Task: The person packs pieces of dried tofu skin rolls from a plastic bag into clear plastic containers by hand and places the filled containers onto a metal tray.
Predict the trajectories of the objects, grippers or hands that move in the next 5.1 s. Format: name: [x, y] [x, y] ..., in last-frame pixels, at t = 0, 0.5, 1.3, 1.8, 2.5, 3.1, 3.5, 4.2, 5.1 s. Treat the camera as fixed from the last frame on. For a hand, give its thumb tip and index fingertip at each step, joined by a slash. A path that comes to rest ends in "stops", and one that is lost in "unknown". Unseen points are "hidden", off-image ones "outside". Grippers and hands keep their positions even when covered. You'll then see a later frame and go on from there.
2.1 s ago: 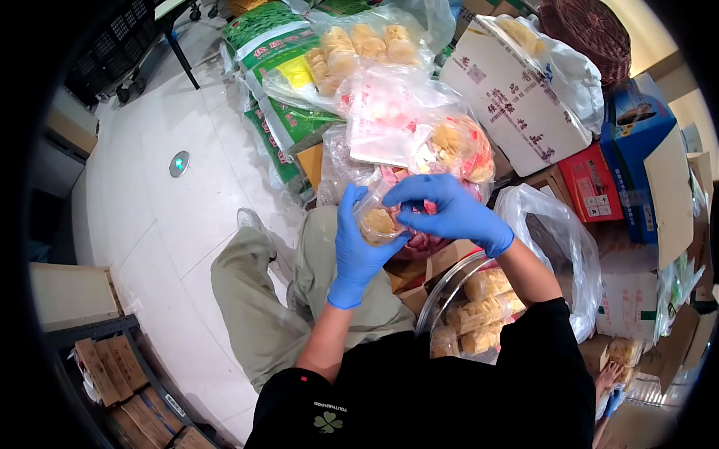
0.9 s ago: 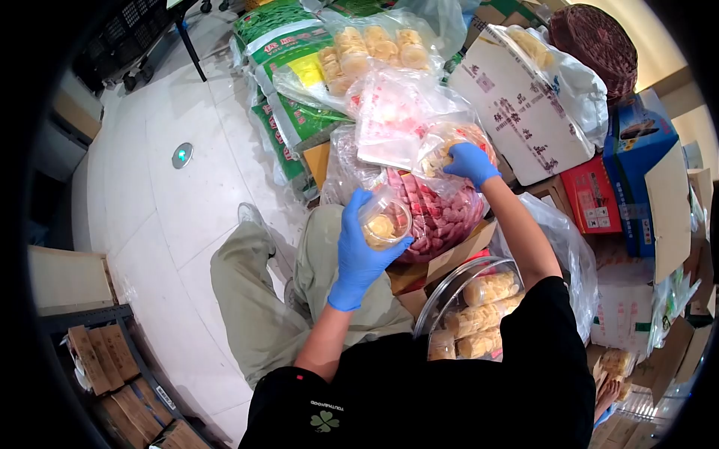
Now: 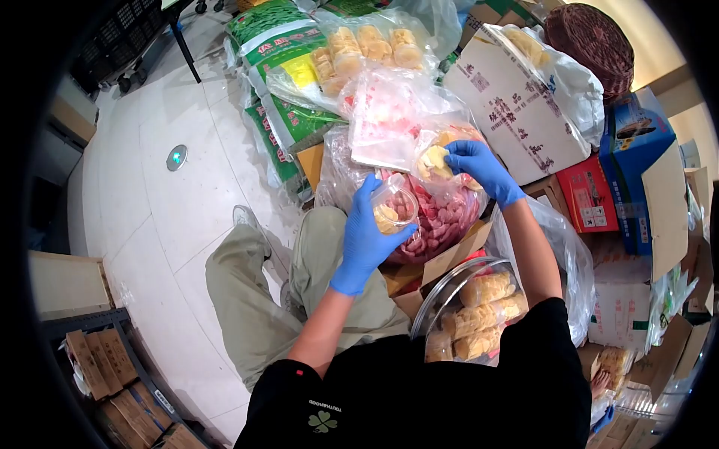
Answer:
clear plastic container: [392, 209] [387, 215] [397, 276] [448, 326] [435, 344] [438, 367] [427, 395] [451, 406] [487, 325]
dried tofu skin piece: [437, 158] [393, 207] [399, 291] [419, 324] [447, 367] [512, 388] hidden hidden hidden
left hand: [412, 223]/[373, 174] [415, 232]/[361, 181] [414, 298]/[348, 238] [461, 344]/[431, 286] [452, 357]/[421, 303] [455, 378]/[426, 333] [450, 408]/[400, 351] [462, 410]/[437, 390] [487, 343]/[496, 281]
right hand: [448, 158]/[443, 157] [411, 212]/[405, 200] [401, 305]/[401, 280] [447, 369]/[460, 346] [485, 375]/[467, 350] [531, 387]/[509, 373] outside unknown

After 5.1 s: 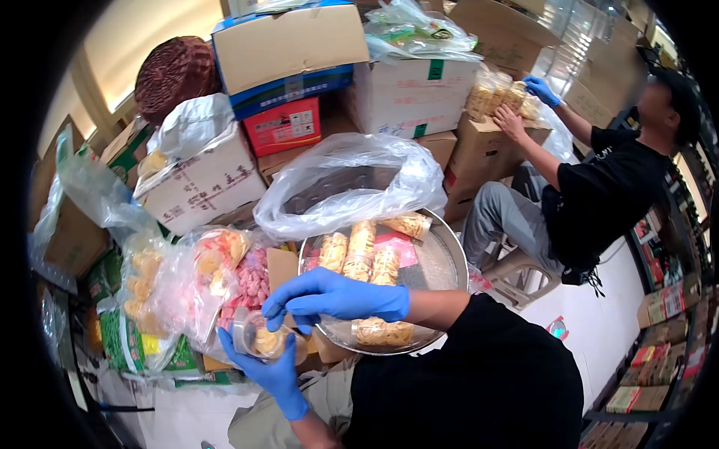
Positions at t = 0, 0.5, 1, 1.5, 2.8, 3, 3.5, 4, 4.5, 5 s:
clear plastic container: [263, 336] [248, 312] [239, 339] [211, 354] [199, 349] [200, 344] [195, 344] [190, 348] [188, 349] [194, 347]
dried tofu skin piece: hidden hidden hidden hidden [191, 293] [191, 322] [198, 344] [191, 353] [190, 353] [193, 344]
left hand: [289, 333]/[222, 328] [269, 312]/[218, 302] [246, 332]/[200, 330] [221, 348]/[182, 349] [212, 340]/[175, 345] [214, 337]/[176, 340] [211, 336]/[172, 345] [206, 341]/[170, 349] stops
right hand: [291, 308]/[268, 311] [285, 303]/[272, 301] [256, 323]/[246, 319] [202, 309]/[198, 312] [193, 293]/[190, 290] [192, 318]/[186, 313] [190, 338]/[184, 324] [190, 349]/[188, 343] [184, 345]/[188, 341] [204, 354]/[205, 343]

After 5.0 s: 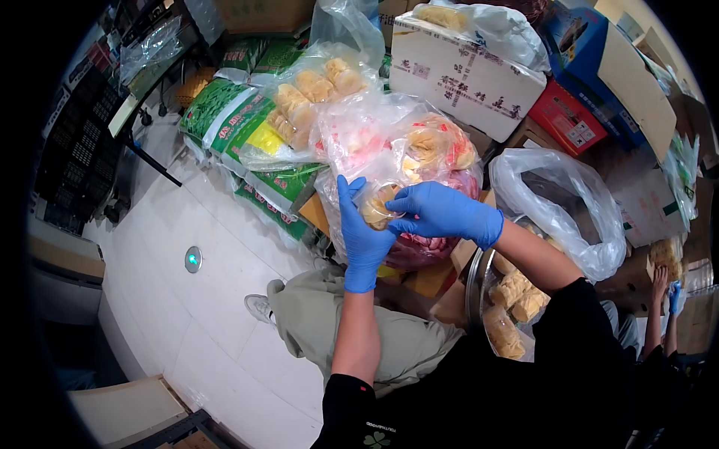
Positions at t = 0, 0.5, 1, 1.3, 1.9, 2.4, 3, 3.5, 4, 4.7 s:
clear plastic container: [381, 203] [409, 245] [405, 218] [391, 236] [380, 234] [391, 235] [427, 239] [421, 240] [388, 227] [356, 205]
left hand: [406, 212]/[345, 175] [384, 206]/[388, 188] [371, 202]/[386, 192] [358, 214]/[378, 197] [327, 219]/[350, 194] [338, 215]/[361, 194] [386, 208]/[411, 204] [368, 209]/[393, 200] [350, 211]/[374, 199] [313, 213]/[334, 197]
right hand: [393, 223]/[397, 211] [420, 245]/[437, 239] [446, 242]/[437, 223] [444, 263]/[425, 238] [436, 262]/[420, 232] [448, 270]/[437, 233] [469, 285]/[459, 259] [478, 275]/[461, 251] [422, 266]/[407, 248] [406, 159]/[407, 154]

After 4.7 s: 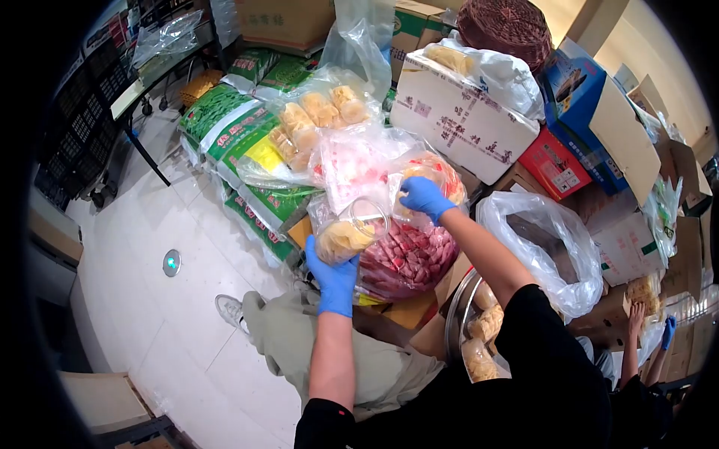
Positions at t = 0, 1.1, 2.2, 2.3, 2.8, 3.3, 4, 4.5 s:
clear plastic container: [351, 232] [372, 232] [360, 228] [360, 226] [362, 224] [366, 227] [375, 217] [373, 220]
dried tofu skin piece: hidden hidden hidden hidden hidden [413, 189] [394, 188] [387, 207]
left hand: [309, 235]/[330, 222] [335, 226]/[354, 217] [316, 231]/[336, 217] [317, 230]/[338, 216] [319, 227]/[340, 215] [323, 227]/[344, 217] [336, 216]/[359, 204] [335, 217]/[360, 207]
right hand: [401, 193]/[401, 188] [433, 206]/[429, 191] [413, 180]/[403, 174] [413, 179]/[406, 174] [408, 176]/[403, 174] [427, 191]/[425, 181] [405, 189]/[404, 175] [399, 215]/[396, 196]

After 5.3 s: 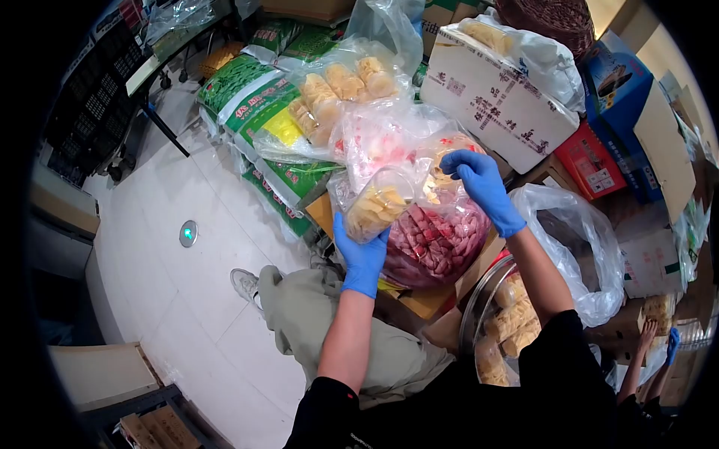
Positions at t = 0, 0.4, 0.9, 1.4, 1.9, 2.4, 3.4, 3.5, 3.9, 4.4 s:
clear plastic container: [379, 205] [366, 208] [391, 206] [394, 208] [399, 208] [398, 212] [387, 210] [386, 208] [382, 203] [380, 204]
dried tofu skin piece: hidden hidden hidden [449, 166] [423, 188] [410, 204] [396, 203] [393, 202] hidden hidden
left hand: [336, 212]/[358, 197] [330, 211]/[354, 195] [342, 208]/[366, 195] [350, 207]/[373, 196] [356, 205]/[384, 193] [357, 205]/[385, 192] [346, 207]/[376, 191] [342, 211]/[366, 198] [339, 210]/[363, 197] [337, 208]/[361, 194]
right hand: [457, 168]/[444, 164] [429, 164]/[425, 160] [444, 163]/[441, 160] [458, 163]/[459, 156] [429, 190]/[426, 172] [423, 194]/[413, 178] [416, 208]/[404, 191] [454, 160]/[439, 155] [438, 172]/[436, 166] [442, 173]/[438, 169]

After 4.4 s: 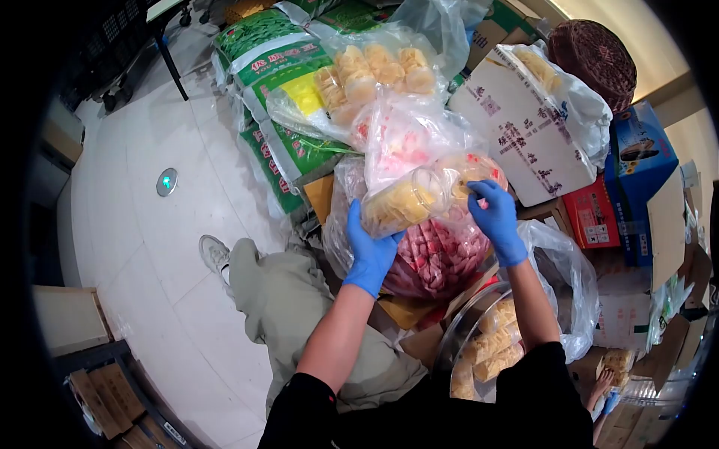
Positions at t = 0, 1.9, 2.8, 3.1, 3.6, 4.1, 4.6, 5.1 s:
clear plastic container: [401, 204] [331, 200] [372, 205] [358, 202] [362, 201] [367, 199] [361, 201] [371, 206]
left hand: [354, 197]/[381, 188] [339, 215]/[341, 191] [366, 214]/[374, 196] [351, 212]/[362, 194] [356, 210]/[365, 192] [360, 206]/[368, 189] [358, 210]/[359, 190] [335, 208]/[356, 194]
right hand: [472, 191]/[469, 186] [426, 135]/[423, 142] [491, 206]/[481, 213] [477, 206]/[471, 208] [468, 197]/[464, 198] [457, 200]/[453, 200] [457, 199]/[455, 199] [455, 175]/[453, 166]

